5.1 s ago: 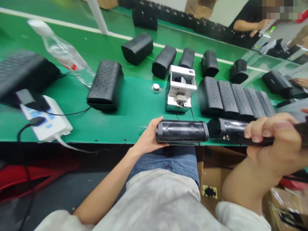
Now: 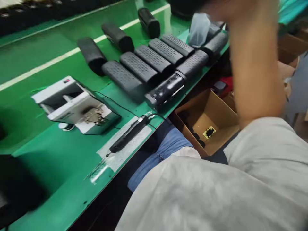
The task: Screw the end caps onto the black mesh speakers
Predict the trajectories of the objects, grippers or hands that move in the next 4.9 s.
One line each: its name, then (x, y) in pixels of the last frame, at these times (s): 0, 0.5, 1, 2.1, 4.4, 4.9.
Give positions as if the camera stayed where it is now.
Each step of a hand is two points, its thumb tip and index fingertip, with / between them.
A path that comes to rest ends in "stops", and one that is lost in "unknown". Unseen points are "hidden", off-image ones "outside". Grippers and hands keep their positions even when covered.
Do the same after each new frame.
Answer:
black electric screwdriver: (128, 135) hidden hidden hidden (188, 121) (204, 122)
black mesh speaker: hidden (233, 85) (196, 119) (187, 120) hidden hidden
black mesh speaker: hidden hidden (203, 130) (196, 130) hidden hidden
black mesh speaker: (91, 56) (91, 56) (91, 56) (91, 56) (91, 56) (55, 21)

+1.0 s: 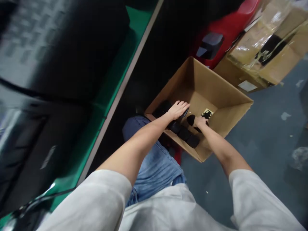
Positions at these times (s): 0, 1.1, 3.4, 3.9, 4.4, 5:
black electric screwdriver: hidden hidden (150, 152) (173, 154) (204, 158) (162, 134)
black mesh speaker: (180, 116) (173, 112) hidden hidden hidden hidden
black mesh speaker: (195, 122) (186, 122) hidden hidden hidden hidden
black mesh speaker: outside outside outside hidden hidden (61, 182)
left hand: (181, 114)/(190, 104) (179, 113)/(183, 111) unknown
right hand: (192, 121)/(196, 119) (185, 127)/(189, 116) outside unknown

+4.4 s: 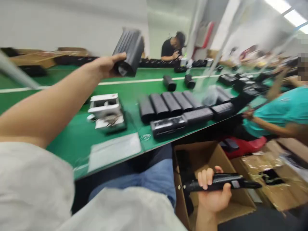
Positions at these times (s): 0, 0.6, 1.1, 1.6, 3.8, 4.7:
black electric screwdriver: (218, 182) (198, 163) (156, 135) (88, 88) (39, 116) (83, 85)
black mesh speaker: (129, 53) (112, 147) (118, 150) (115, 151) (110, 157) (115, 151)
left hand: (130, 46)/(133, 61) (93, 174)/(92, 145) (103, 172)/(101, 151) (105, 172)/(94, 144) (109, 179)/(104, 147) (107, 173)/(97, 145)
right hand: (232, 185)/(217, 169) (211, 161)/(195, 151) unknown

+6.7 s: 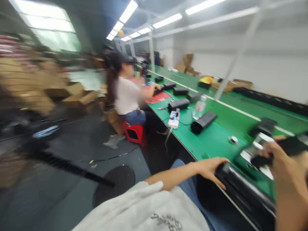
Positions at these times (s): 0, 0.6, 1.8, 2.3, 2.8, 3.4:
black mesh speaker: (246, 192) (248, 191) (245, 189) (229, 180) (236, 185) (245, 191)
left hand: (226, 196)/(232, 166) (224, 188)/(229, 160) (222, 187)/(227, 160) (214, 178)/(218, 156) unknown

